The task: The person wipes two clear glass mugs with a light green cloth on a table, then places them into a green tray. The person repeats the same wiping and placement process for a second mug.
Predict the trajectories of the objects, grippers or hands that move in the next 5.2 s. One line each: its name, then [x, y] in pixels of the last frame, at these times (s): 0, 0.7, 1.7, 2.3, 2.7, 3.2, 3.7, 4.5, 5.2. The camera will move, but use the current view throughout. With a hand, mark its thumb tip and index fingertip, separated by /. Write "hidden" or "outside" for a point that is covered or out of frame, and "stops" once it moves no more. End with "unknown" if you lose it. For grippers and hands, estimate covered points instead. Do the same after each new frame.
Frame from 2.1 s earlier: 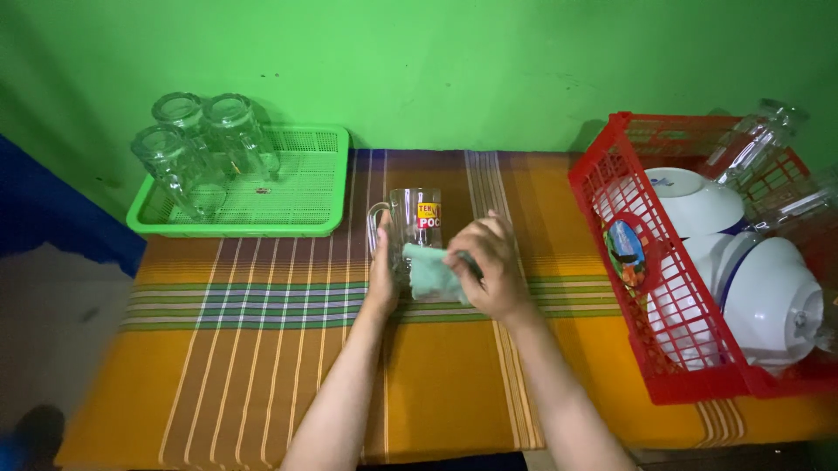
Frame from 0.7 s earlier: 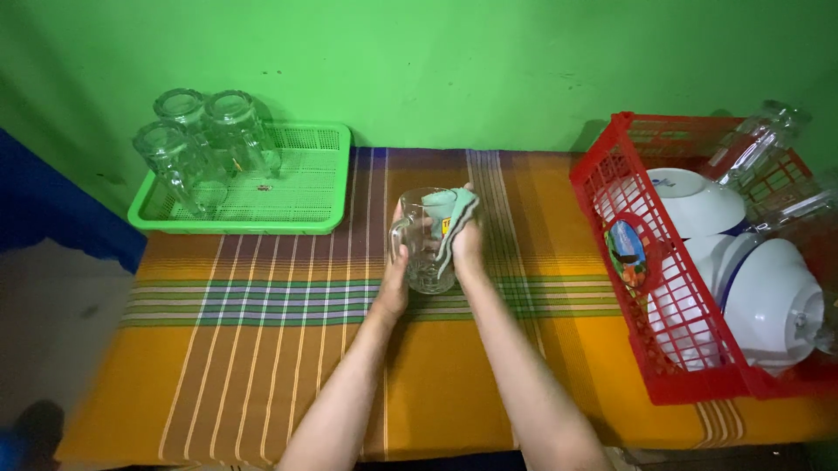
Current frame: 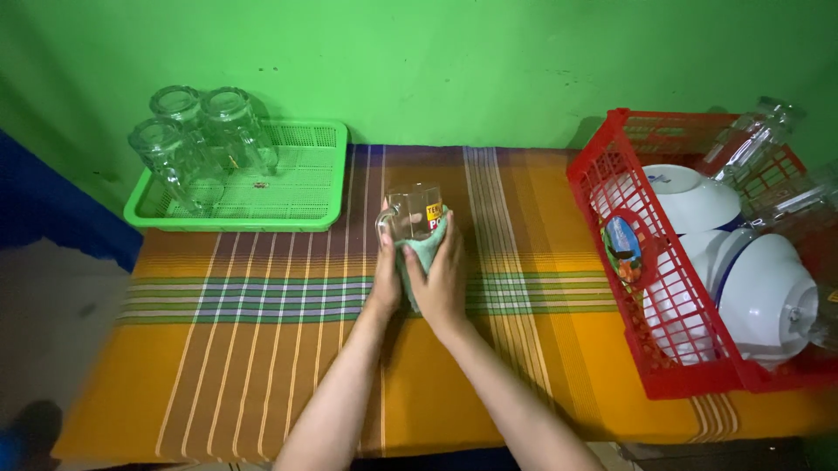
clear glass mug with label: [418, 229] [424, 240] [425, 236] [428, 237] [432, 225] [443, 214] [433, 240] [419, 231] [419, 231]
light green cloth: [423, 256] [440, 218] [448, 221] [445, 229] [437, 251] [450, 243] [455, 222] [436, 245] [440, 234]
left hand: [389, 221]/[394, 197] [414, 216]/[412, 199] [384, 213]/[413, 206] [389, 211]/[403, 208] [386, 205]/[386, 196] [418, 221]/[417, 198] [435, 228]/[418, 206] [409, 223]/[417, 210] [431, 236]/[422, 214]
right hand: [408, 247]/[451, 212] [443, 185]/[454, 198] [452, 192]/[443, 204] [422, 201]/[445, 214] [421, 238]/[449, 219] [434, 232]/[478, 203] [459, 198]/[453, 207] [448, 222]/[434, 230] [445, 212]/[442, 216]

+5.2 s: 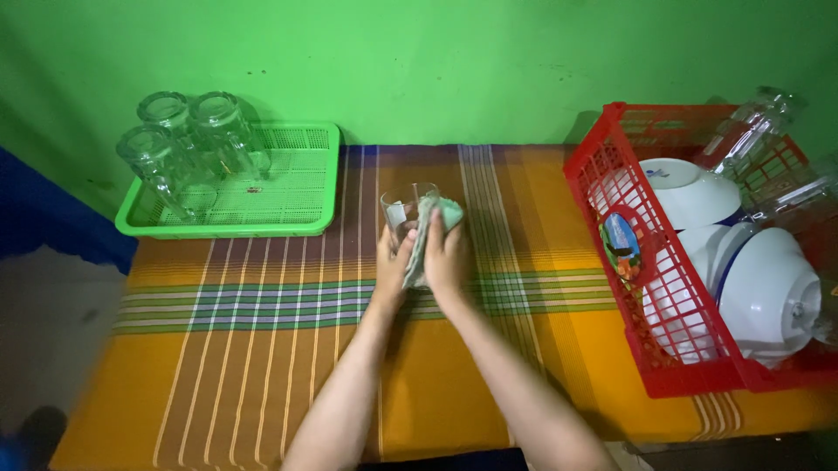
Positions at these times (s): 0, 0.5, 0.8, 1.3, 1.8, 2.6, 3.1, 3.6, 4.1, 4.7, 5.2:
clear glass mug with label: [410, 230] [409, 226] [391, 223] [391, 228] [406, 235] [415, 240] [408, 236] [404, 238] [401, 237] [409, 238] [409, 240]
light green cloth: [429, 233] [418, 250] [407, 255] [483, 227] [440, 226] [450, 219] [438, 216] [438, 227] [435, 235] [443, 226] [445, 224]
left hand: [422, 235]/[413, 213] [403, 226]/[394, 208] [371, 207]/[388, 200] [351, 218]/[376, 204] [416, 224]/[393, 200] [433, 244]/[401, 201] [408, 229]/[403, 207] [401, 227]/[401, 211] [399, 227]/[398, 210] [415, 224]/[395, 210] [419, 227]/[396, 210]
right hand: [433, 211]/[432, 215] [418, 243]/[444, 210] [400, 259]/[413, 221] [515, 224]/[506, 212] [443, 211]/[439, 212] [429, 189]/[432, 214] [430, 178]/[434, 214] [429, 189]/[431, 217] [435, 224]/[431, 215] [430, 187]/[437, 226] [428, 187]/[431, 221]

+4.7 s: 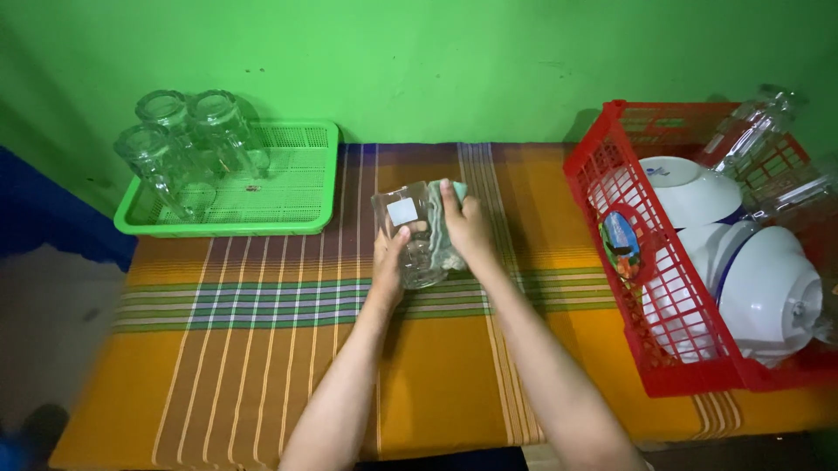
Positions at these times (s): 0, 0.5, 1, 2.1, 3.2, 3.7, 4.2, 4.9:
clear glass mug with label: [410, 235] [410, 237] [400, 234] [390, 214] stops
light green cloth: [444, 224] [445, 221] [437, 231] [438, 239] [426, 242] [427, 226] [413, 245] [429, 235]
left hand: [416, 221]/[396, 207] [420, 224]/[397, 208] [393, 224]/[400, 216] [367, 210]/[393, 207] [368, 206]/[405, 206] stops
right hand: [431, 184]/[438, 223] [429, 184]/[432, 218] [443, 207]/[432, 233] [443, 244]/[446, 222] [437, 257]/[418, 244] [435, 243]/[416, 224] [421, 265]/[399, 252] [438, 248]/[422, 230]

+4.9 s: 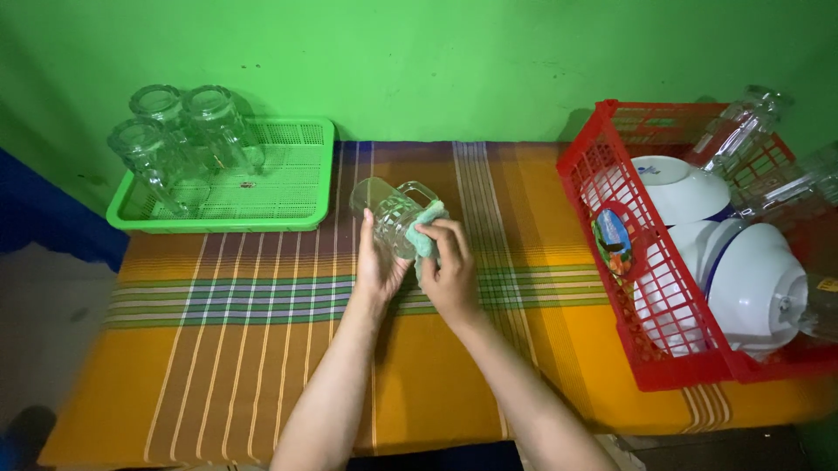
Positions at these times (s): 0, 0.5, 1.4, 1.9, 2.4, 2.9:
clear glass mug with label: [390, 216] [387, 213] [397, 224] [409, 228] [380, 229] [305, 177]
light green cloth: [424, 233] [409, 241] [478, 230] [463, 250] stops
left hand: [368, 203]/[398, 206] [368, 204]/[390, 210] [417, 229]/[388, 197] [432, 246]/[399, 198] [360, 194]/[382, 195] [248, 178]/[306, 168]
right hand: [433, 246]/[417, 228] [417, 252]/[401, 236] [478, 248]/[478, 226] [455, 242]/[463, 214] [428, 247]/[420, 240] [338, 208]/[341, 202]

